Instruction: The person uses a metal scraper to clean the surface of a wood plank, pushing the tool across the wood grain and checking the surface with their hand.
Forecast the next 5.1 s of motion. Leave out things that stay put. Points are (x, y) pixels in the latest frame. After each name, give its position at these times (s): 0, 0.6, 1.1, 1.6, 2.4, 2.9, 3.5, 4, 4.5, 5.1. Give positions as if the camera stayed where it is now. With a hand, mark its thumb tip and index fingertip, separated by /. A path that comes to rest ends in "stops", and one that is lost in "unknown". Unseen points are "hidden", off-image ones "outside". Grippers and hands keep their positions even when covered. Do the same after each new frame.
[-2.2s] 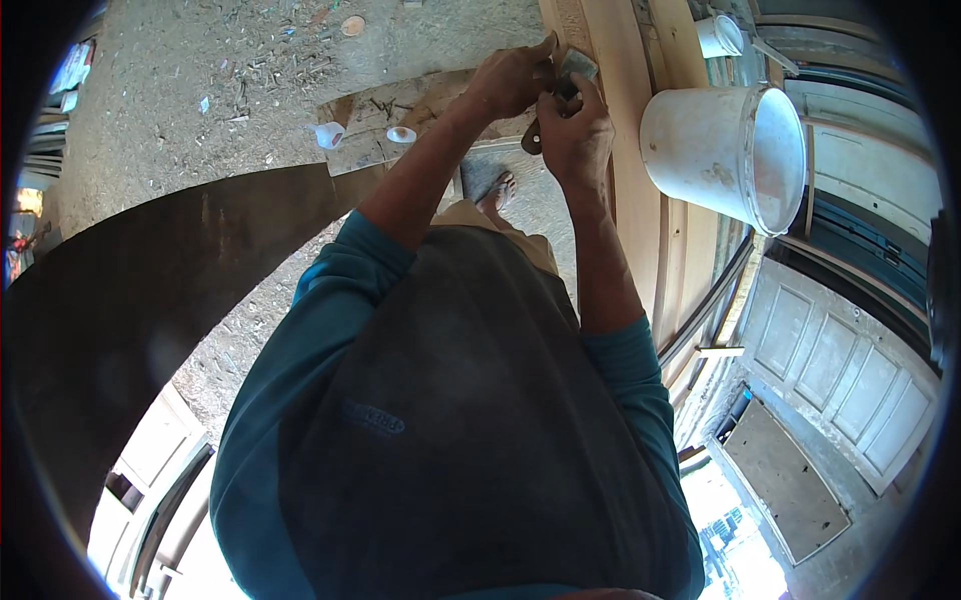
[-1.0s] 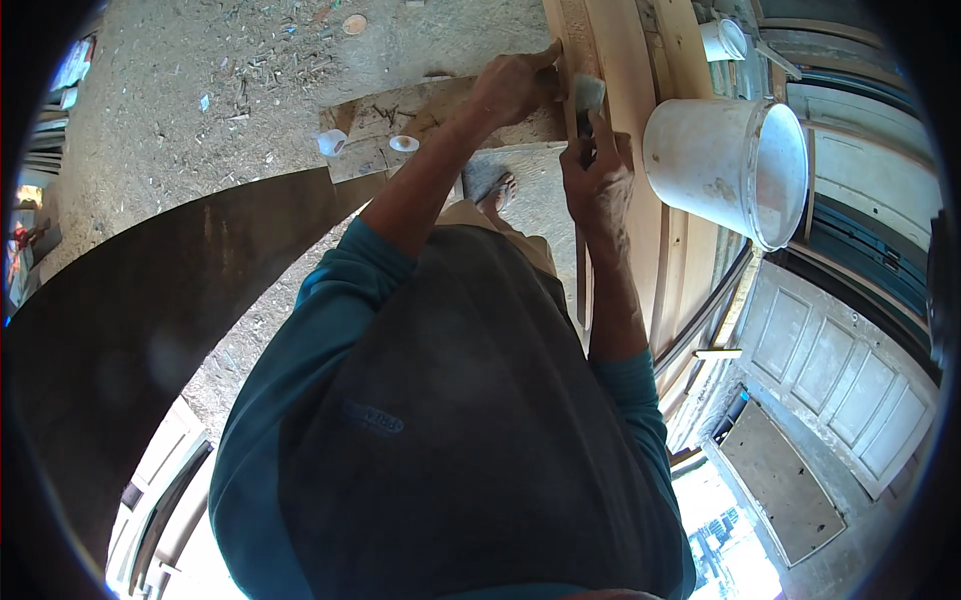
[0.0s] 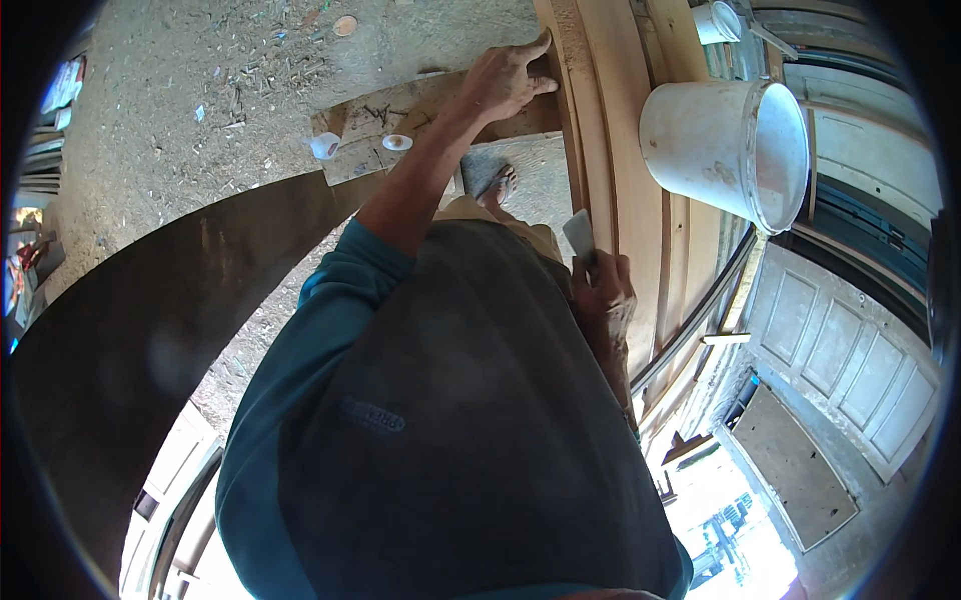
metal scraper with dark handle: (586, 252) (563, 258) (558, 251) (557, 243) stops
right hand: (577, 265)/(588, 255) (574, 271)/(576, 249) (573, 254)/(575, 240) (579, 244)/(578, 238) stops

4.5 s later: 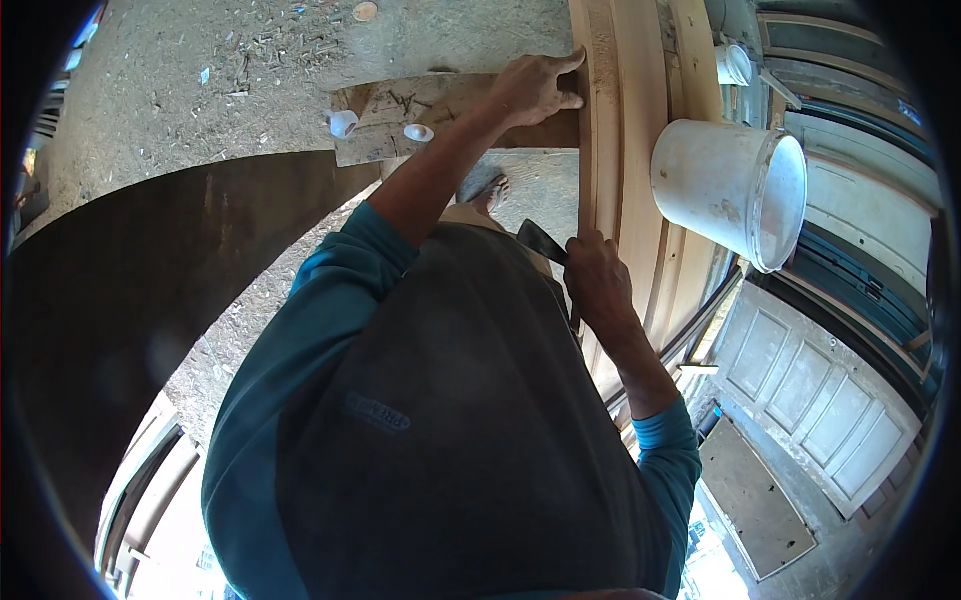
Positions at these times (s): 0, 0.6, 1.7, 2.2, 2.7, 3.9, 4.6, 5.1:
metal scraper with dark handle: (554, 250) (554, 253) (615, 188) (612, 136) (600, 133) (599, 139) (587, 131) (597, 137)
right hand: (575, 258)/(576, 260) (573, 259)/(576, 260) (599, 201)/(611, 183) (612, 164)/(623, 131) (600, 157)/(609, 130) (584, 167)/(602, 140) (580, 158)/(593, 131) (587, 167)/(601, 141)

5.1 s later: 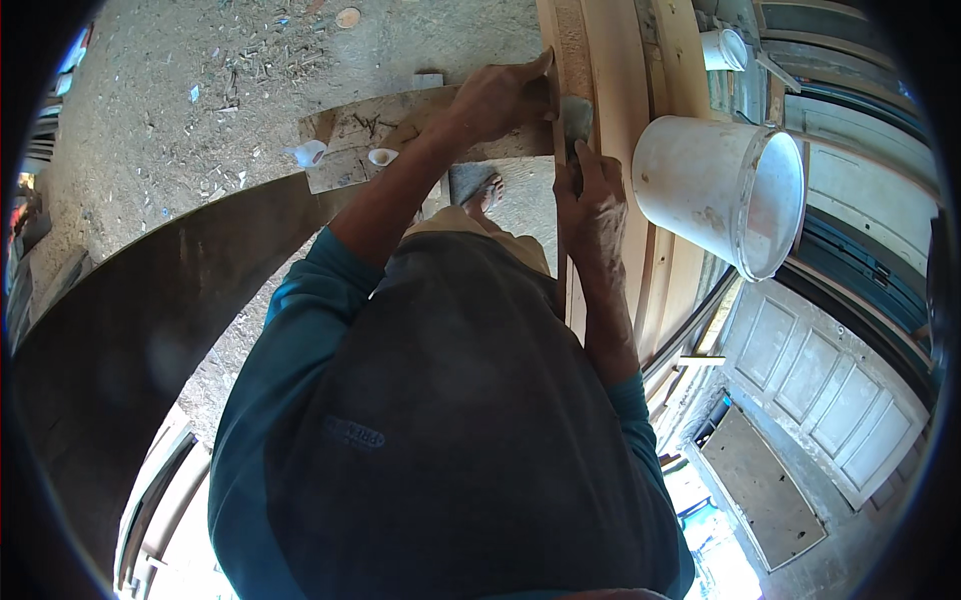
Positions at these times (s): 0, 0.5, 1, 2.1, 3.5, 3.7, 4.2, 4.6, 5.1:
metal scraper with dark handle: (575, 142) (582, 135) (581, 128) (576, 112) (607, 171) (602, 168) (598, 159) (599, 152) (604, 146)
left hand: (550, 112)/(549, 54) (557, 118)/(552, 55) (558, 117)/(554, 54) (557, 114)/(555, 54) (549, 113)/(552, 56) (548, 112)/(553, 55) (544, 112)/(546, 51) (550, 109)/(544, 49) (361, 330)/(360, 305)
right hand: (566, 174)/(579, 146) (572, 167)/(585, 138) (572, 157)/(584, 132) (572, 133)/(583, 112) (571, 198)/(606, 171) (556, 195)/(595, 156) (564, 175)/(598, 150) (567, 176)/(598, 146) (570, 164)/(603, 137)

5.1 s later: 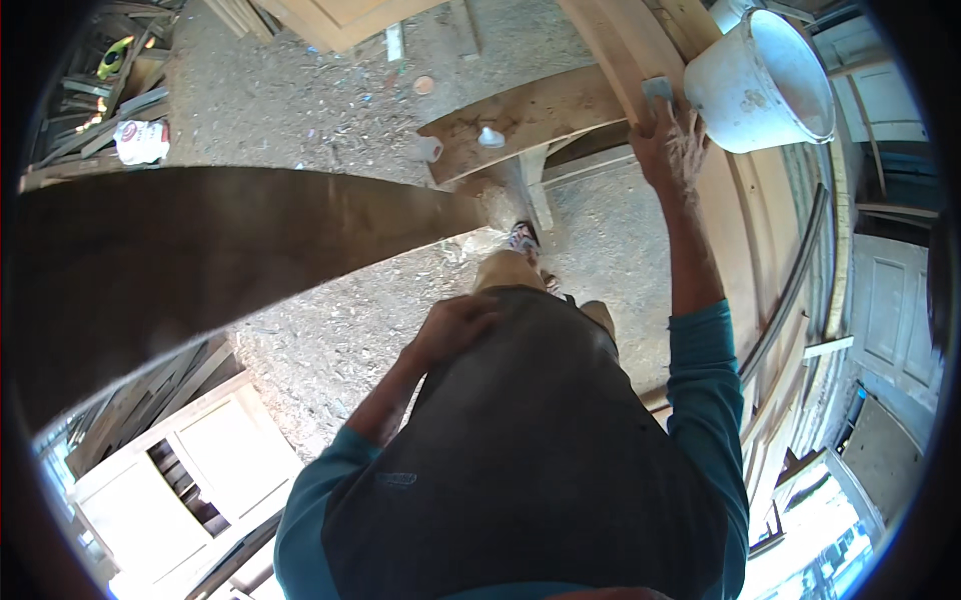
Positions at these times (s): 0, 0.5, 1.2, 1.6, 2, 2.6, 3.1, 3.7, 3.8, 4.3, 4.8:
metal scraper with dark handle: (659, 100) (662, 92) (694, 113) (711, 125) (703, 124) (699, 124) (706, 134) (560, 125) (532, 127) (403, 144) (578, 96)
long wood plank with a rough patch: (700, 172) (700, 172) (700, 172) (700, 172) (700, 172) (700, 172) (700, 172) (700, 172) (700, 172) (700, 172) (658, 135)
left hand: (493, 322)/(491, 302) (413, 377)/(404, 368) (297, 210)/(295, 200) (442, 53)/(444, 38) (576, 17)/(584, 33) (593, 7)/(613, 23) (596, 1)/(607, 17) outside/(605, 18) outside/(602, 20) outside/(600, 36) outside/(591, 32)
right hand: (641, 126)/(656, 93) (644, 118)/(660, 83) (680, 117)/(692, 88) (690, 143)/(703, 119) (684, 147)/(702, 117) (681, 152)/(695, 123) (707, 155)/(715, 133) (492, 337)/(498, 342) (425, 315)/(429, 322) (402, 122)/(390, 141) (591, 68)/(583, 79)

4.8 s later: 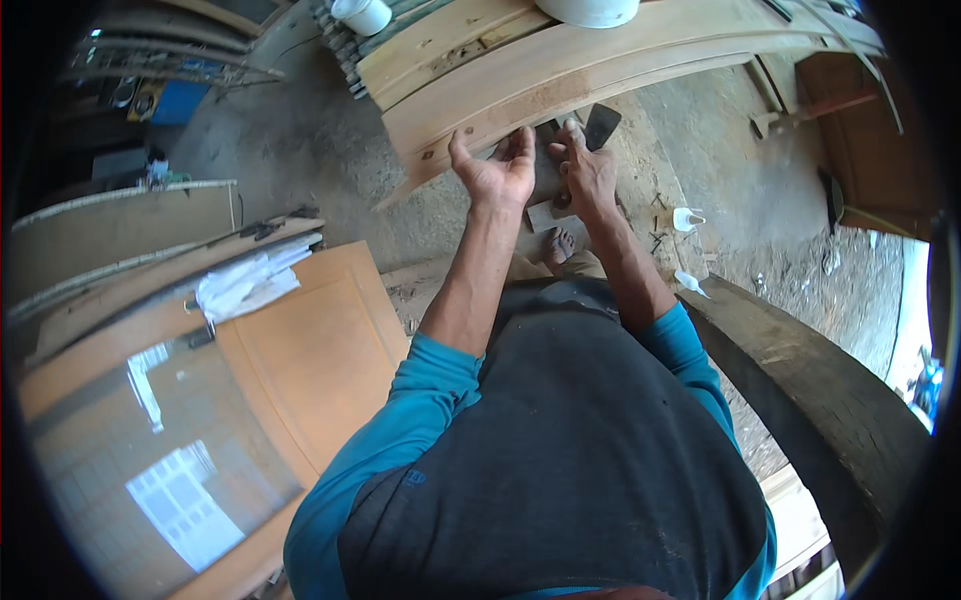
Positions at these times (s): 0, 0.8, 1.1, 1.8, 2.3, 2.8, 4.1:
metal scraper with dark handle: (593, 139) (590, 151) (590, 152) (604, 175) stops
long wood plank with a rough patch: (601, 67) (566, 68) (565, 72) (579, 98) (576, 103) (604, 92) (584, 102)
left hand: (452, 125)/(498, 123) (410, 172)/(410, 174) (426, 162)/(439, 168) (440, 196)/(453, 199) (449, 206)/(462, 216) (454, 214)/(449, 235) (455, 222)/(448, 238)
right hand: (566, 122)/(562, 134) (577, 118)/(573, 130) (578, 121)/(569, 136) (592, 145)/(584, 155) (596, 150)/(587, 159) (590, 145)/(583, 152) (579, 144)/(575, 163)

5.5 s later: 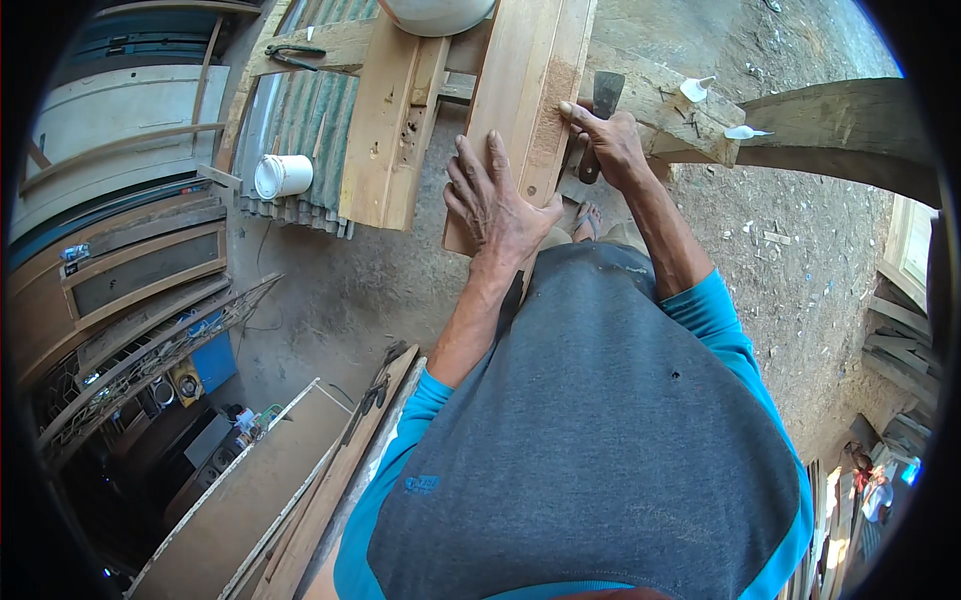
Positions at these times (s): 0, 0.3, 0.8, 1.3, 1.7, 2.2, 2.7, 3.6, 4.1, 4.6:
metal scraper with dark handle: (601, 117) (602, 117) (604, 118) (606, 123) (638, 116) (594, 98) (591, 94) (588, 106) (596, 97) (580, 126)
right hand: (565, 106)/(564, 113) (567, 106)/(565, 114) (569, 105)/(570, 120) (587, 114)/(584, 117) (641, 152)/(628, 112) (622, 116)/(596, 87) (621, 123)/(592, 95) (623, 137)/(591, 106) (624, 123)/(594, 93) (612, 161)/(583, 131)

